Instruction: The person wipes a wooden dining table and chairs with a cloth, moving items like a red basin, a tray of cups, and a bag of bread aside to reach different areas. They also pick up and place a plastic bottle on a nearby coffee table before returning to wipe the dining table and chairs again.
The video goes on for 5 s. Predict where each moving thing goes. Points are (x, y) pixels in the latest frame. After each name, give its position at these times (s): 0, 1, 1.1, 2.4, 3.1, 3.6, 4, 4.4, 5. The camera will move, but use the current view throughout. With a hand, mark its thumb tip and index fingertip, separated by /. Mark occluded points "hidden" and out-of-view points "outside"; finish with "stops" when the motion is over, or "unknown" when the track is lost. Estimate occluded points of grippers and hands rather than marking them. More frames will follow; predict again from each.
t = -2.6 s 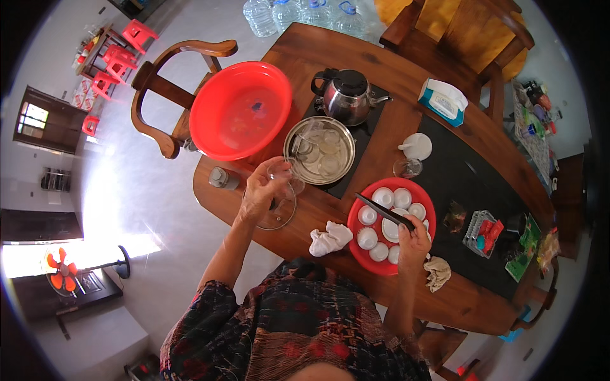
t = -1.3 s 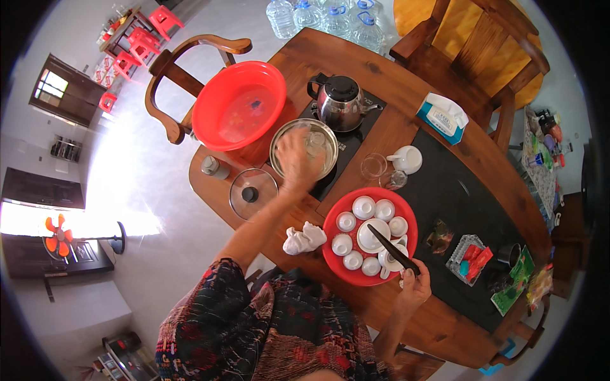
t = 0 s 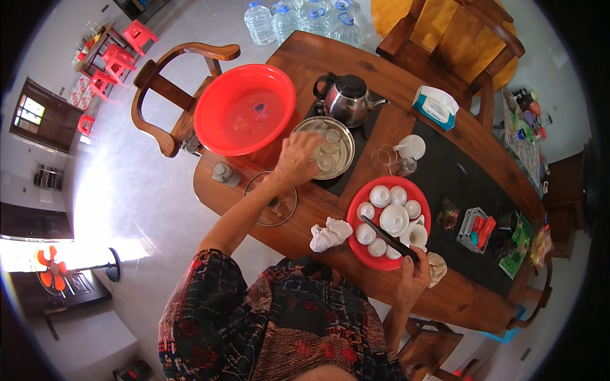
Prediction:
glass pot lid with black knob: (271, 200) (271, 208) (269, 211) (323, 147) stops
black tea tongs: (389, 239) (376, 234) (377, 237) (356, 228) (382, 155) (372, 148) (349, 145) stops
left hand: (312, 158)/(323, 138) (275, 212)/(269, 199) (274, 214)/(267, 202) (329, 151)/(318, 131) (318, 172)/(304, 139) (313, 175)/(302, 143) (313, 177)/(302, 143) (315, 173)/(301, 141) (239, 175)/(218, 165)
right hand: (407, 258)/(412, 248) (400, 250)/(404, 238) (398, 251)/(403, 239) (370, 241)/(374, 231) (404, 161)/(403, 157) (398, 148)/(394, 149) (364, 135)/(364, 140) (384, 134)/(392, 126) (323, 248)/(326, 226)

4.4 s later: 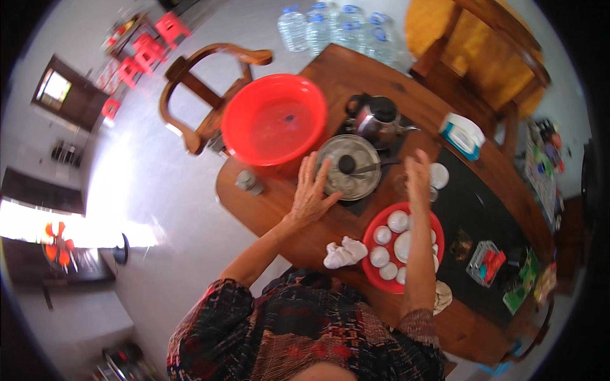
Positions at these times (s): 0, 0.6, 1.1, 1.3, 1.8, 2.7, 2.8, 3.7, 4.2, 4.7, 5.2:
small gray bottle: (249, 182) (246, 180) (246, 213) (241, 216) (234, 221) (311, 236) (334, 238) (433, 170) (414, 143) (421, 152) (421, 152)
white cloth: (345, 253) (340, 252) (315, 193) (296, 212) (289, 217) (340, 276) (358, 289) (441, 327) (438, 330) (444, 324) (451, 299)
left hand: (337, 192)/(328, 159) (261, 184)/(241, 172) (259, 218)/(247, 203) (255, 221)/(242, 207) (248, 225)/(235, 213) (321, 247)/(315, 221) (340, 248)/(335, 222) (429, 178)/(420, 152) (408, 150)/(407, 127) (422, 158)/(408, 126) (428, 305)/(450, 290)
right hand: (408, 160)/(417, 151) (336, 265)/(341, 245) (299, 208)/(303, 190) (288, 235)/(283, 215) (288, 237)/(278, 219) (336, 290)/(332, 278) (355, 304)/(353, 290) (436, 331)/(448, 320) (432, 334)/(446, 323) (435, 328)/(451, 319) (438, 304)/(455, 293)

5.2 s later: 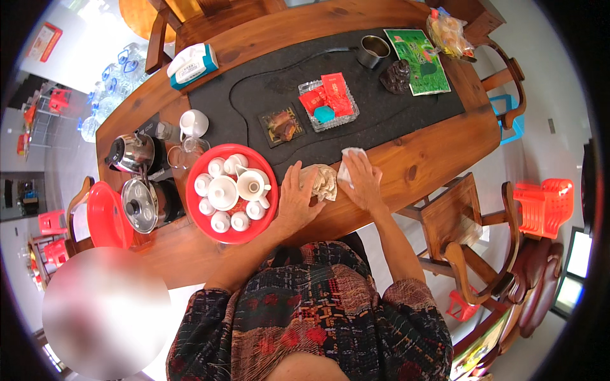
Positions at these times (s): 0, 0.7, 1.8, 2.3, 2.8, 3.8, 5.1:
white cloth: (352, 164) (401, 172) (305, 217) (307, 194) (299, 195) (302, 190) (302, 200)
beige cloth: (321, 182) (328, 187) (398, 130) (359, 137) (380, 114) (371, 169) (461, 103)
left hand: (322, 200)/(318, 170) (336, 195)/(325, 174) (308, 223)/(303, 206) (313, 200)/(304, 185) (301, 203)/(286, 184) (299, 195)/(289, 180) (353, 185)/(345, 163)
right hand: (344, 182)/(347, 157) (394, 187)/(394, 162) (398, 132)/(405, 124) (360, 142)/(364, 131) (379, 120)/(378, 111) (375, 179)/(371, 165) (458, 111)/(463, 99)

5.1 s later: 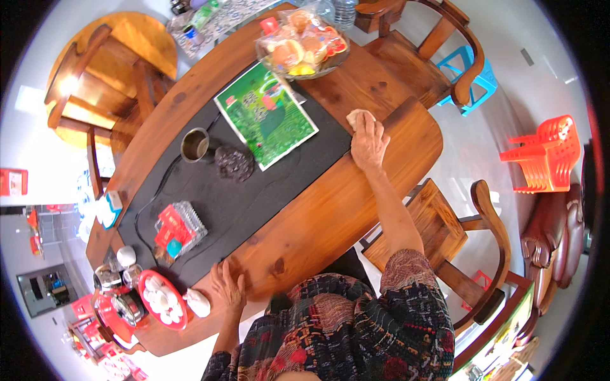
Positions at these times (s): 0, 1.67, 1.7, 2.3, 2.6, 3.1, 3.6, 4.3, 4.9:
beige cloth: (360, 122) (355, 130) (354, 125) (338, 83) (355, 144) (395, 89) (423, 119) (313, 230) (330, 87)
left hand: (241, 276)/(225, 263) (290, 229)/(275, 213) (295, 226)/(279, 209) (300, 224)/(281, 207) (302, 220)/(283, 203) (301, 227)/(283, 209) (301, 221)/(282, 204) (304, 222)/(292, 205) (314, 230)/(294, 211)
right hand: (360, 134)/(361, 115) (360, 144)/(357, 122) (360, 137)/(357, 116) (340, 93)/(334, 77) (362, 164)/(355, 144) (397, 99)/(398, 84) (423, 134)/(427, 117) (321, 241)/(308, 231) (332, 94)/(326, 82)

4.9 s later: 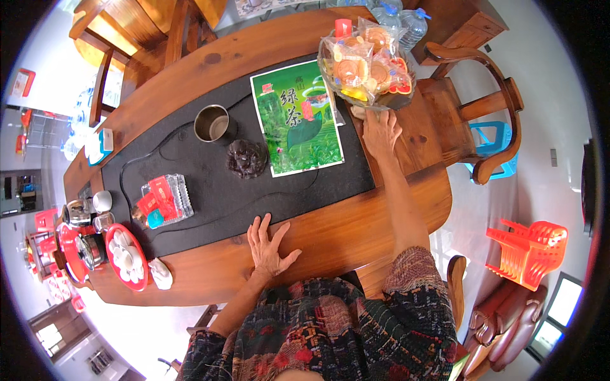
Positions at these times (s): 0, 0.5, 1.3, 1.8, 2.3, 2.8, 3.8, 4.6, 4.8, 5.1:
beige cloth: (370, 113) (361, 171) (279, 265) (327, 232) (339, 212) (422, 150) (405, 107) (407, 125) (403, 100) (392, 82)
glass bowl of packaged bread and snacks: (367, 69) (367, 69) (367, 69) (367, 69) (367, 69) (367, 69) (367, 69) (368, 67) (376, 72) (385, 108)
left hand: (299, 249)/(288, 225) (299, 246)/(282, 218) (254, 250)/(260, 250) (295, 225)/(289, 221) (298, 237)/(281, 219) (300, 242)/(278, 222) (355, 183)/(330, 171) (364, 105)/(352, 92) (368, 111)/(356, 97) (382, 157)/(360, 141)
right hand: (368, 121)/(368, 107) (350, 185)/(364, 168) (295, 254)/(287, 246) (360, 215)/(359, 209) (326, 222)/(326, 199) (416, 142)/(423, 126) (394, 100)/(400, 81) (401, 135)/(394, 115) (394, 106)/(389, 87) (386, 91)/(381, 71)

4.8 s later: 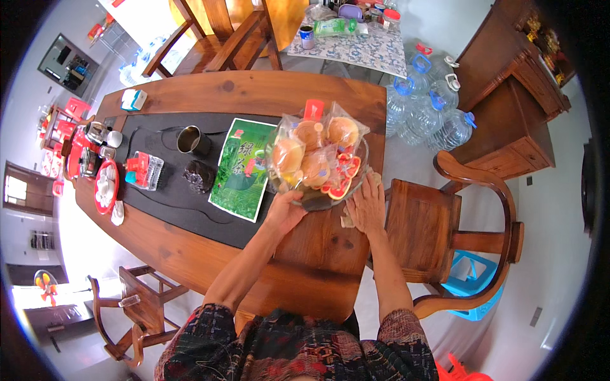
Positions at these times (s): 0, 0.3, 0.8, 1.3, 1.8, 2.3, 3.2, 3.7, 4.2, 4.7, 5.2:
beige cloth: (362, 200) (363, 177) (335, 187) (307, 203) (344, 134) (366, 170) (358, 207) (272, 264) (179, 246) (225, 278) (328, 273)
glass bowl of packaged bread and snacks: (317, 162) (303, 199) (283, 263) (281, 266) (292, 249) (308, 182) (305, 161) stops
left hand: (301, 194)/(305, 176) (287, 238)/(285, 215) (278, 305)/(274, 283) (273, 310)/(267, 288) (277, 298)/(270, 275) (296, 229)/(294, 204) (225, 282)/(201, 287) (221, 281)/(202, 290) (228, 283)/(208, 290) (212, 292)/(220, 278) (273, 261)/(242, 256)
right hand: (351, 201)/(355, 181) (352, 183)/(355, 163) (328, 190)/(317, 172) (297, 222)/(285, 211) (335, 142)/(330, 125) (357, 175)/(354, 156) (350, 207)/(354, 186) (273, 275)/(254, 264) (178, 258)/(164, 246) (225, 296)/(209, 289) (320, 288)/(308, 277)

